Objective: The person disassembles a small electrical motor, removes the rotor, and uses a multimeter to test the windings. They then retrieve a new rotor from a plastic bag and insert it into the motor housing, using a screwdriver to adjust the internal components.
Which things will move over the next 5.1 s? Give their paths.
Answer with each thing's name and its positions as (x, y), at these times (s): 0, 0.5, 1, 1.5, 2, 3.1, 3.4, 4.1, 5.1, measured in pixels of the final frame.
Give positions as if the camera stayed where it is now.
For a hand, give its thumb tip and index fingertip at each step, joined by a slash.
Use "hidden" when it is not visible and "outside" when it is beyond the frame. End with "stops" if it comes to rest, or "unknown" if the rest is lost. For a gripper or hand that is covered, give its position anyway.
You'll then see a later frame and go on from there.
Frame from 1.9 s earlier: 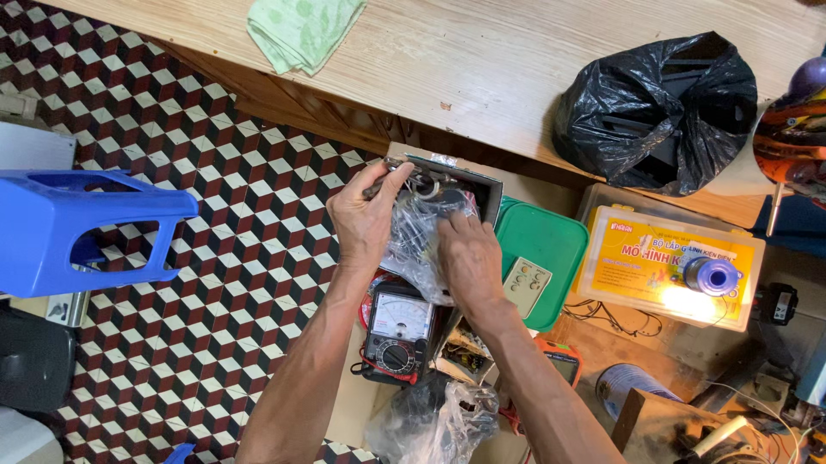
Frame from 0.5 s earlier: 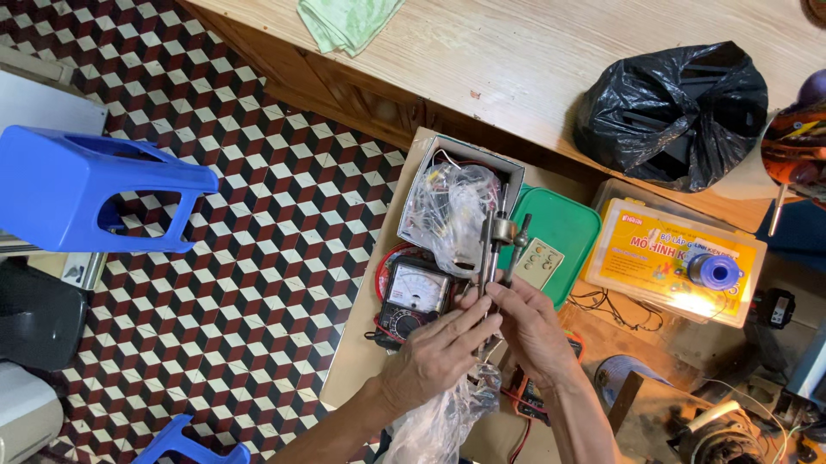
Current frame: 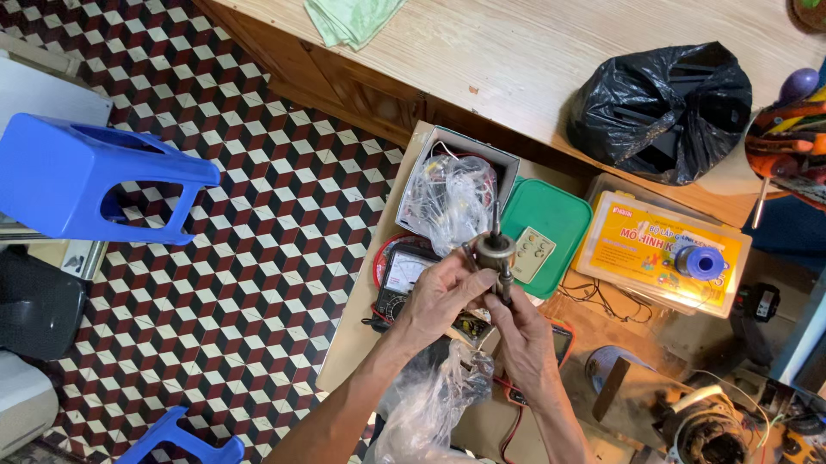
metal motor rotor with shaft: (494, 249) (520, 282) (434, 276) (371, 283) (392, 248) (417, 250) (408, 250) (441, 202) (351, 120)
clear plastic bag of metal parts: (452, 200) (452, 200) (452, 200) (452, 200) (452, 200) (468, 205) (467, 207) (472, 204) (431, 105)
pair of bare steel shafts: (506, 284) (532, 309) (494, 261) (464, 305) (483, 285) (556, 222) (585, 248) (590, 308) (545, 300)
left hand: (490, 276)/(498, 252) (504, 313)/(510, 260) (424, 282)/(433, 263) (357, 286)/(372, 278) (381, 248)/(396, 236) (477, 253)/(460, 236) (470, 257)/(444, 233) (491, 219)/(490, 197) (371, 70)/(363, 96)
right hand: (494, 302)/(485, 285) (502, 311)/(497, 299) (489, 275)/(486, 279) (477, 317)/(470, 302) (492, 303)/(494, 291) (564, 233)/(560, 224) (596, 259)/(587, 247) (599, 320)/(584, 303) (547, 322)/(535, 301)

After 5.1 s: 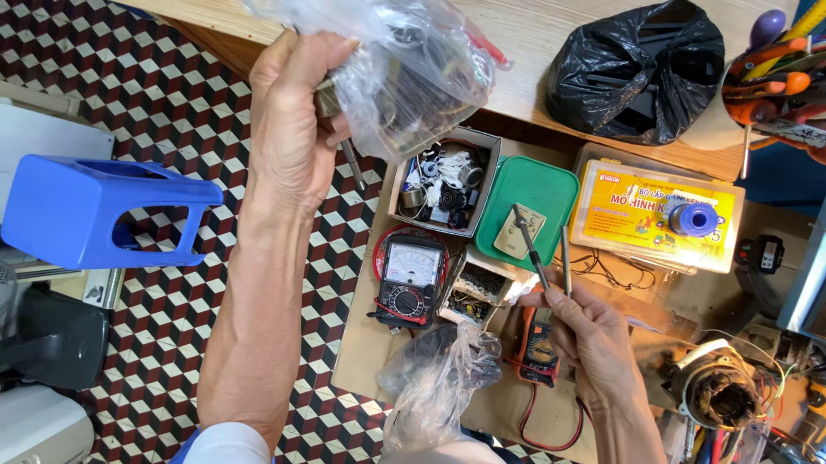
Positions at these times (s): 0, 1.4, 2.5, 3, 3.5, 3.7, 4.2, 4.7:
metal motor rotor with shaft: (329, 101) (309, 136) (400, 220) (493, 280) outside (769, 448) (718, 409) (691, 393)
clear plastic bag of metal parts: (407, 75) (353, 67) (454, 165) (429, 171) stops
pair of bare steel shafts: (552, 271) (479, 174) hidden hidden hidden hidden hidden hidden
left hand: (343, 47)/(338, 75) (311, 81)/(310, 99) (416, 216)/(416, 200) (481, 308)/(502, 286) (656, 453)/(652, 431) (651, 435)/(621, 377) (673, 419)/(655, 349) (657, 404)/(643, 340)
right hand: (556, 293)/(542, 274) (439, 211)/(431, 186) (460, 202)/(450, 174) (522, 356)/(543, 303) outside outside (747, 429)/(752, 419) (712, 412)/(719, 402)

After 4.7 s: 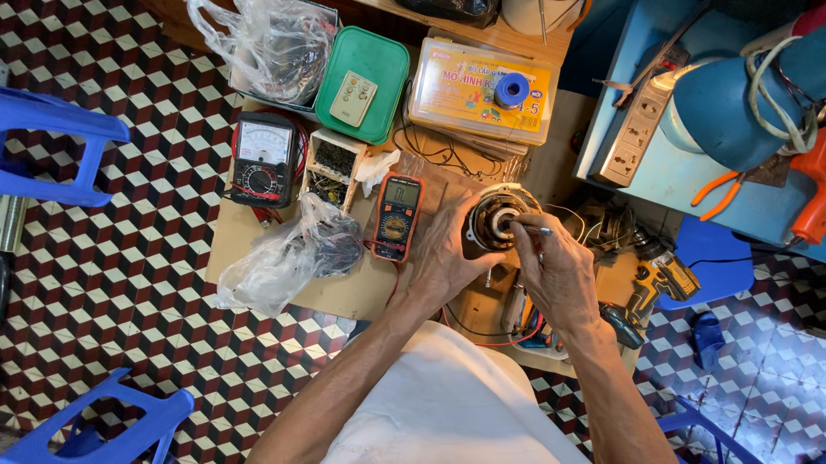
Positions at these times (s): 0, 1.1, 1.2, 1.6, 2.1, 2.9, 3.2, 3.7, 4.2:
metal motor rotor with shaft: (503, 223) (499, 220) (500, 221) (502, 223) (505, 223) (518, 219) (524, 219) (506, 221) (542, 218)
left hand: (497, 259)/(475, 191) (498, 259)/(474, 193) (499, 258)/(475, 194) (505, 262)/(479, 189) (508, 254)/(495, 190) (526, 222)/(517, 208) (530, 223)/(532, 201) (484, 245)/(463, 174) (481, 257)/(442, 177)
right hand: (513, 230)/(519, 221) (503, 226)/(516, 219) (501, 226)/(517, 219) (530, 239)/(539, 211) (550, 262)/(560, 241) (533, 275)/(537, 257) (533, 276)/(535, 257) (503, 234)/(513, 208) (591, 227)/(581, 222)

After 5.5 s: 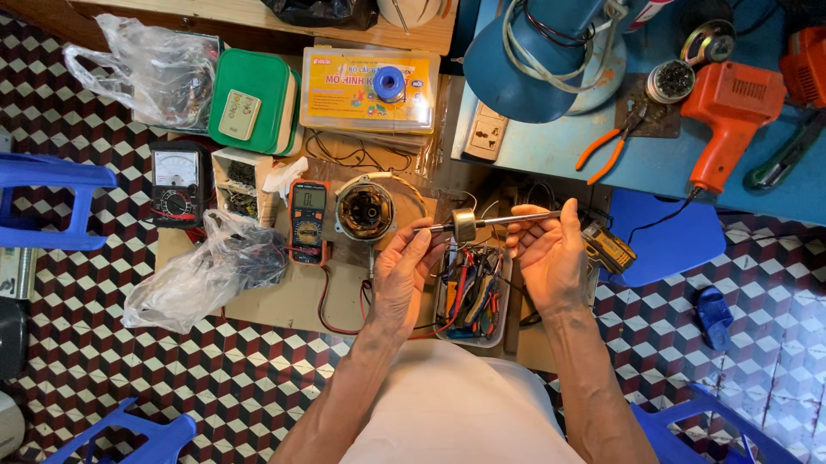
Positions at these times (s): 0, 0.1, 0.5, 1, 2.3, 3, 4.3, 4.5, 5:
metal motor rotor with shaft: (463, 226) (463, 228) (460, 233) (454, 241) (460, 248) (467, 250) (449, 256) (454, 259) (465, 265)
left hand: (421, 236)/(429, 224) (421, 237)/(429, 225) (416, 244)/(424, 235) (414, 253)/(418, 241) (425, 259)/(422, 243) (444, 271)/(442, 253) (419, 263)/(431, 253) (425, 268)/(435, 257) (431, 274)/(443, 260)
right hand: (577, 203)/(516, 214) (574, 205)/(518, 214) (552, 213)/(515, 220) (526, 228)/(508, 224) (532, 238)/(518, 246) (519, 244)/(508, 253) (523, 266)/(507, 259) (525, 261)/(507, 260) (537, 258)/(524, 266)

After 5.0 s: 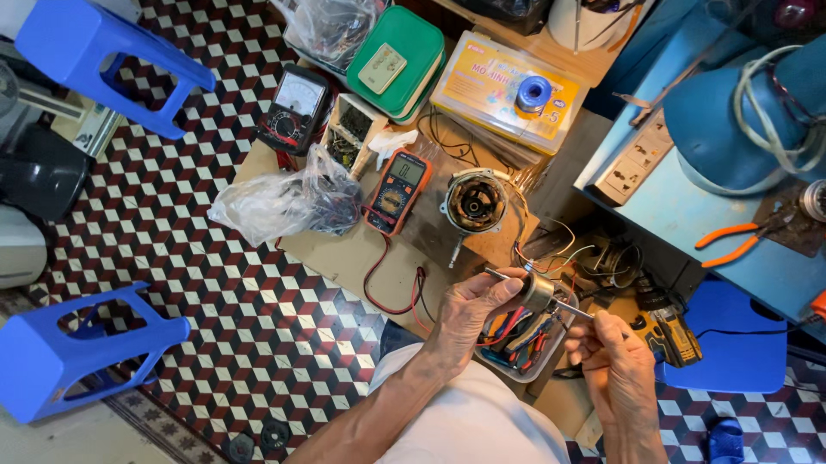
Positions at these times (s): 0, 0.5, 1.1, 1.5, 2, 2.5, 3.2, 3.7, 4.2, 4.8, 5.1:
metal motor rotor with shaft: (537, 293) (536, 294) (530, 284) (529, 287) (524, 288) (521, 289) (525, 298) (518, 320) (547, 336) (565, 311) (577, 315)
left hand: (512, 285)/(524, 277) (504, 283)/(508, 284) (482, 272)/(499, 269) (488, 274)/(493, 261) (492, 279)/(491, 263) (490, 275)/(495, 259) (524, 307)/(532, 283) (497, 300)/(517, 307) (543, 349)/(546, 322) (568, 314)/(551, 299) (550, 288)/(552, 275)
right hand: (606, 316)/(588, 320) (609, 313)/(592, 314) (605, 310)/(586, 314) (599, 324)/(580, 319) (598, 325)/(586, 318) (599, 325)/(584, 312) (598, 319)/(581, 310) (602, 300)/(583, 298) (617, 293)/(588, 285) (551, 334)/(585, 303) (569, 328)/(584, 304)

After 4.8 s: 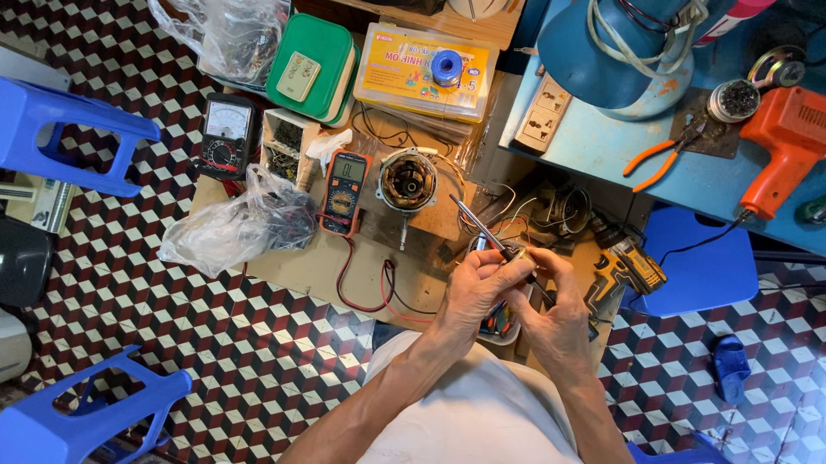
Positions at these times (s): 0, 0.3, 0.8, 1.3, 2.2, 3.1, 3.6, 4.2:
metal motor rotor with shaft: (519, 264) (530, 265) (530, 271) (530, 273) (532, 270) (522, 255) (521, 259) (501, 248)
left hand: (519, 266)/(506, 256) (497, 246)/(501, 233) (472, 213)/(490, 212) (442, 202)/(476, 200) (474, 219)/(495, 221) (486, 233)/(504, 233) (500, 251)/(507, 236) (497, 249)/(500, 230)
right hand: (509, 290)/(535, 252) (525, 280)/(537, 254) (556, 266)/(526, 267) (558, 270)/(526, 269) (521, 286)/(544, 257) (525, 281)/(535, 244) (527, 282)/(529, 248) (522, 263)/(509, 250)

